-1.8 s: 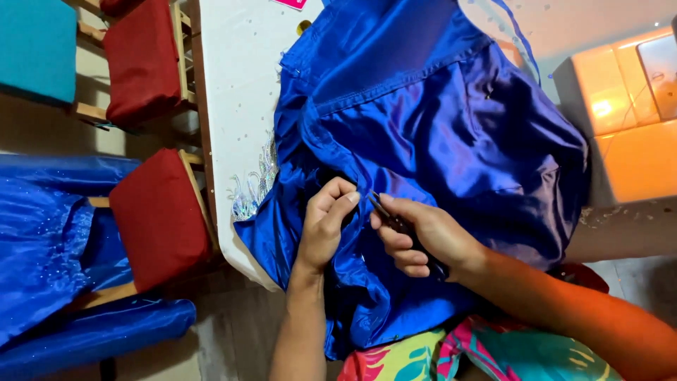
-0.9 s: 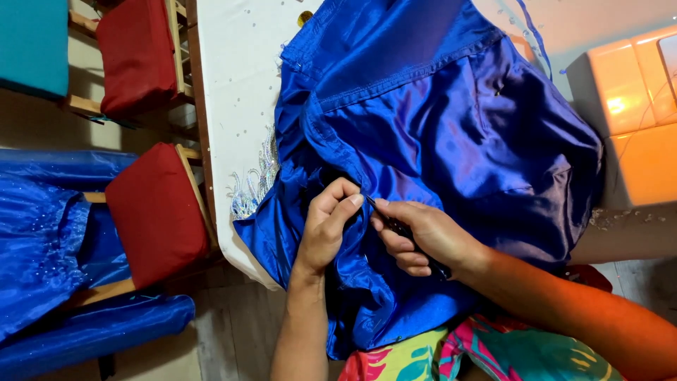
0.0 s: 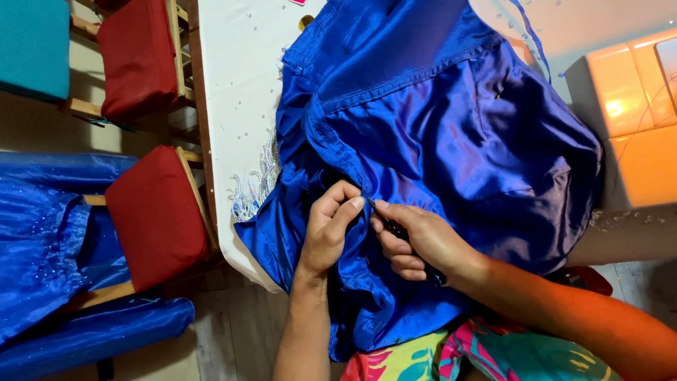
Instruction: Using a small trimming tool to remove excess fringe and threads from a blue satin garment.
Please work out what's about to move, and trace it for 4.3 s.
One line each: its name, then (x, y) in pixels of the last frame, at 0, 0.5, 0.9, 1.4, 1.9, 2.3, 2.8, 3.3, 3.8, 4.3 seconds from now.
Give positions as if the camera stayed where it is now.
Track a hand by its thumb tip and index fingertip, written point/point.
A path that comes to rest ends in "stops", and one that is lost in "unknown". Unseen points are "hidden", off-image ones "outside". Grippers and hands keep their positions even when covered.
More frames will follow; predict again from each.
left hand: (371, 196)/(373, 210) (366, 197)/(368, 209) (363, 196)/(365, 208) (366, 197)/(369, 209) (362, 196)/(363, 208) (361, 197)/(363, 209) (365, 197)/(367, 210) (366, 198)/(368, 211) (364, 197)/(367, 209) (356, 197)/(355, 210)

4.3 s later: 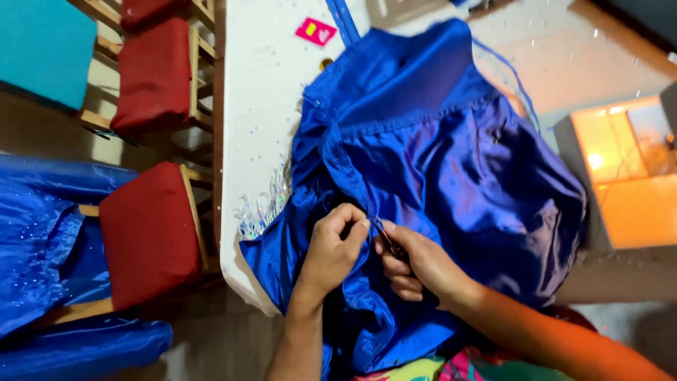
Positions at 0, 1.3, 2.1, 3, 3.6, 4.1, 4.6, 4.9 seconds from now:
right hand: (384, 221)/(379, 249) (384, 230)/(367, 258) (375, 230)/(370, 257) stops

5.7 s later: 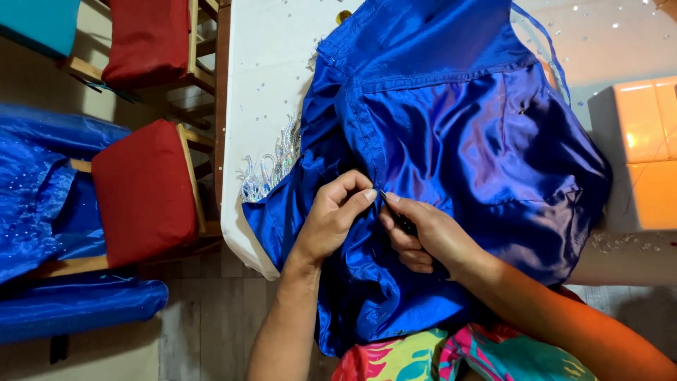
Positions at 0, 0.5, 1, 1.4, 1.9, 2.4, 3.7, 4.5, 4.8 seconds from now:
blue satin garment: (424, 169) (423, 170) (406, 176) (405, 177) (406, 178) (409, 175) (383, 184) (374, 189) (373, 191)
small black thread snips: (401, 220) (400, 220) (450, 194) (413, 201) (430, 201) (435, 198) (389, 190) (435, 135) (399, 191)
left hand: (376, 190)/(376, 200) (374, 189)/(374, 199) (344, 184)/(348, 190) (342, 192)/(342, 195) (347, 190)/(346, 179) (328, 178)/(337, 177) (342, 183)/(340, 194) (340, 189)/(340, 199) (356, 207)/(345, 199)
right hand: (389, 193)/(387, 224) (389, 193)/(384, 225) (425, 208)/(433, 187) (396, 215)/(413, 195) (404, 213)/(425, 197) (406, 208)/(423, 189) (361, 203)/(362, 202) (397, 150)/(400, 149) (360, 197)/(363, 190)

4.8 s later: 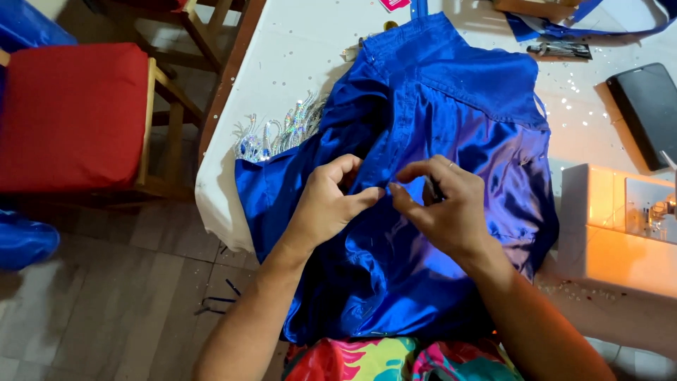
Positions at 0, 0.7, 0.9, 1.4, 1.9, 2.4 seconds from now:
blue satin garment: (405, 183) (397, 182) (399, 181) (405, 180) (414, 178) (424, 182)
small black thread snips: (434, 188) (440, 180) (465, 176) (410, 179) (435, 182) (447, 199)
left hand: (385, 193)/(373, 183) (379, 191)/(374, 180) (378, 188)/(373, 178) (365, 159)/(361, 167) (378, 167)/(364, 161) (368, 166)/(358, 149)
right hand: (392, 184)/(400, 179) (406, 186)/(408, 183) (434, 173)/(438, 183) (378, 193)/(408, 184) (400, 189)/(417, 182) (420, 208)/(434, 194)

